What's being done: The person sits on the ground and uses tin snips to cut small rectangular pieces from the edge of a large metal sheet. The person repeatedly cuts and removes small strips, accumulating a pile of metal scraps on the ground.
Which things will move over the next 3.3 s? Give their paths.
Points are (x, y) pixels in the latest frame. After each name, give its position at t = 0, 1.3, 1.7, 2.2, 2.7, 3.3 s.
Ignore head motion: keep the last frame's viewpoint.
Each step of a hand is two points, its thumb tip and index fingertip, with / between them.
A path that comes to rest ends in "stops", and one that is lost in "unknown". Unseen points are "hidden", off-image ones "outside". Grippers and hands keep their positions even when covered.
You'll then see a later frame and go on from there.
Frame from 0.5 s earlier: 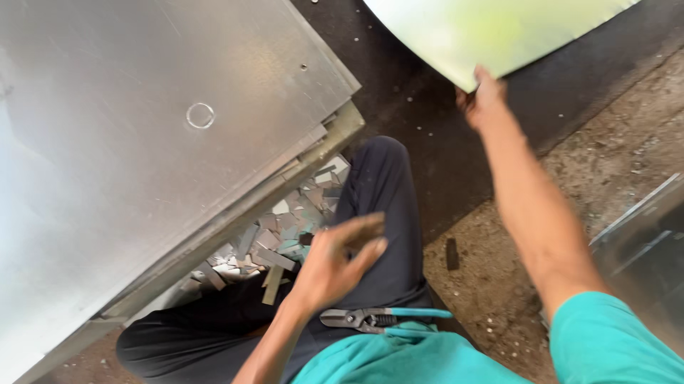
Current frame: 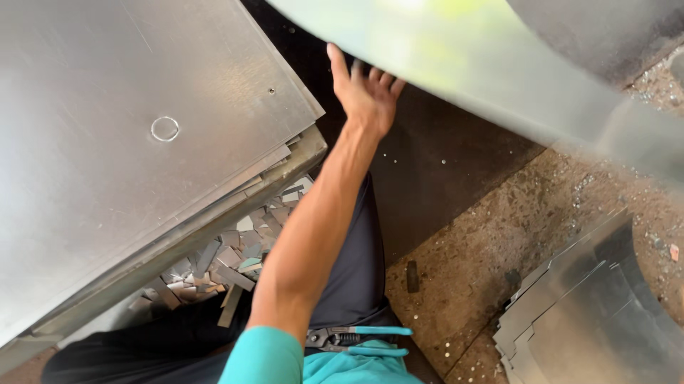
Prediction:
large shiny metal sheet: (470, 55) (164, 193) (134, 220) (146, 241) (182, 232) (201, 238)
left hand: (345, 39)/(368, 48) (104, 345)/(77, 347) (28, 349)/(36, 355) (265, 264)/(270, 224) (260, 242)/(295, 203) (278, 247)/(302, 207)
right hand: outside/(664, 242) (460, 256)/(456, 253) (391, 171)/(394, 168) (280, 267)/(279, 255) (296, 284)/(294, 269) (300, 281)/(303, 269)

